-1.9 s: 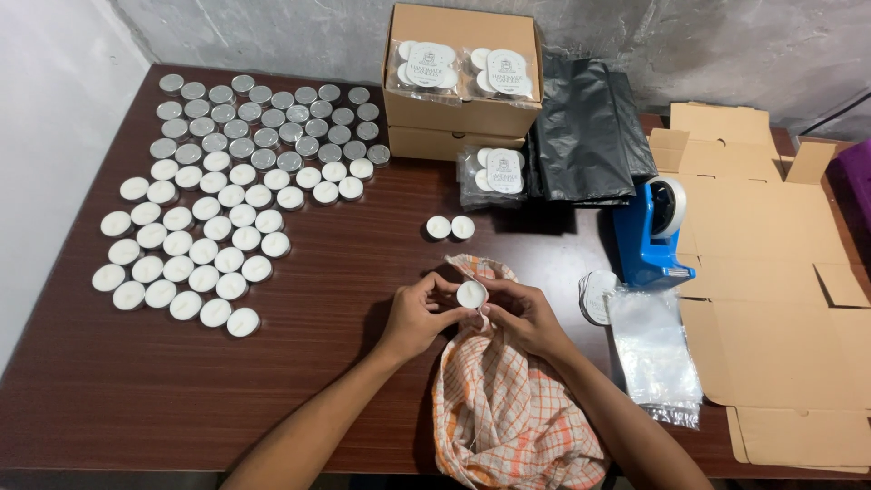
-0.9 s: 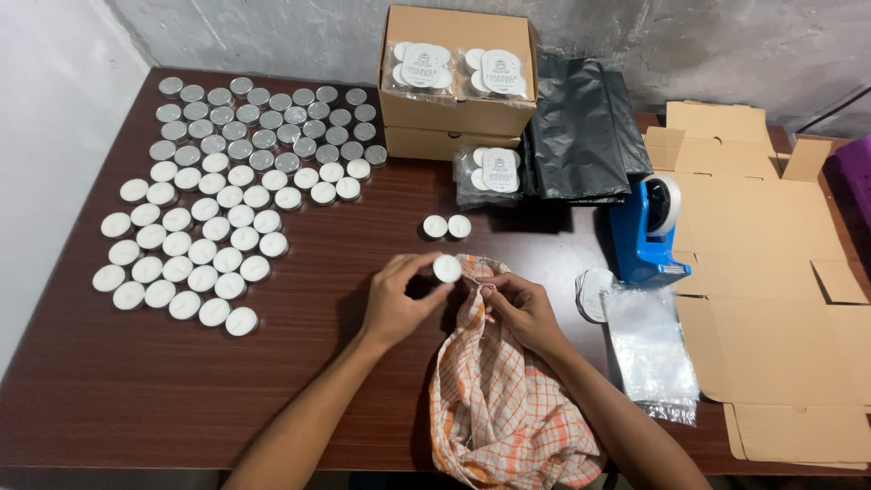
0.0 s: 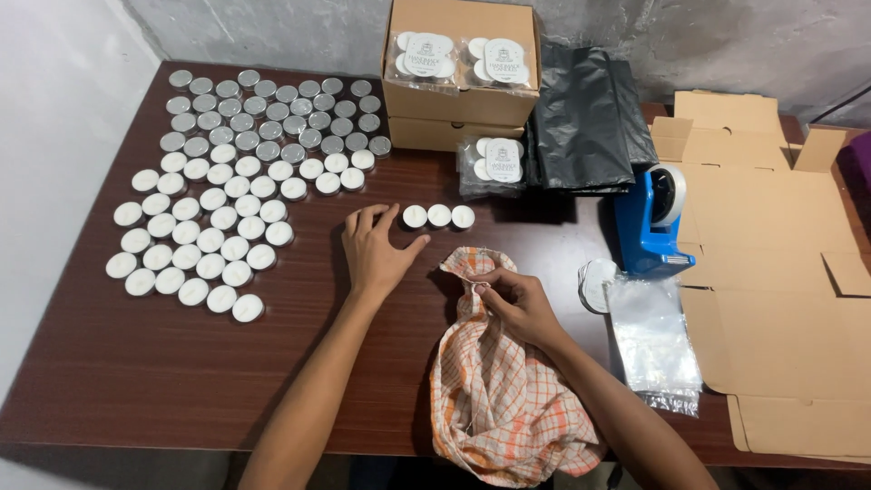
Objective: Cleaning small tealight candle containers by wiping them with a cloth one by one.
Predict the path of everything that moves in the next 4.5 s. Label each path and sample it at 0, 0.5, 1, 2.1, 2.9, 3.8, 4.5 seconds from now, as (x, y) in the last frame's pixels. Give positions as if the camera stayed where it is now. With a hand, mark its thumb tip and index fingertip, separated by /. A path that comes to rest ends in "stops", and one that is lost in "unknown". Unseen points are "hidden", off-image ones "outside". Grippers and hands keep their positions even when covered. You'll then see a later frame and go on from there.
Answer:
white tealight candle: (246, 308) (246, 308) (246, 308) (248, 309) (473, 271) (470, 276) (470, 280)
orange and white checked cloth: (504, 381) (493, 364) (502, 377) stops
left hand: (424, 237)/(397, 209) outside outside (265, 312)/(232, 322) (480, 289)/(469, 257) (475, 293)/(465, 259) (475, 298)/(464, 266)
right hand: (479, 290)/(470, 282) (476, 290)/(468, 287) (479, 292)/(471, 286) (477, 292)/(469, 284) (489, 280)/(481, 250) (485, 285)/(477, 258) (483, 291)/(477, 270)

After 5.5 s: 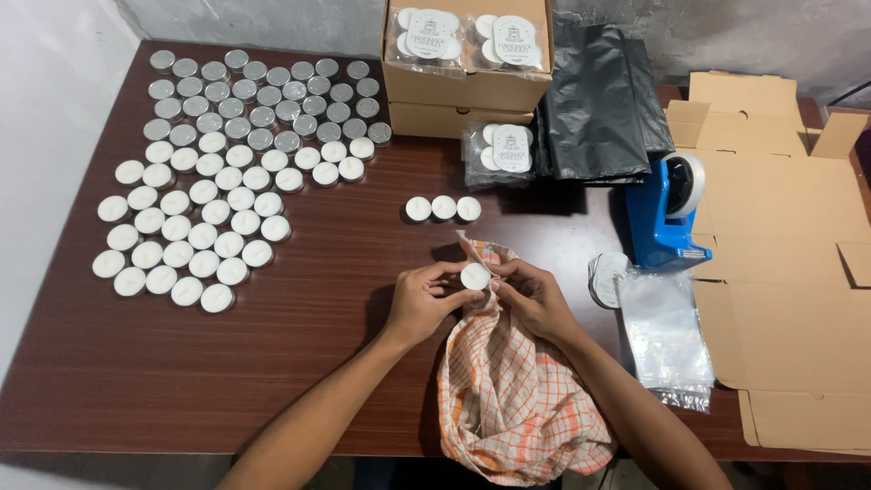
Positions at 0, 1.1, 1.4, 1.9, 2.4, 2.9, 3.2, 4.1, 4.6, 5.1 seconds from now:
right hand: (492, 286)/(486, 273) (492, 286)/(485, 266) (491, 286)/(484, 266) (492, 282)/(485, 267) (497, 279)/(488, 265) (494, 281)/(485, 250) (493, 282)/(483, 249) (491, 285)/(485, 263) stops

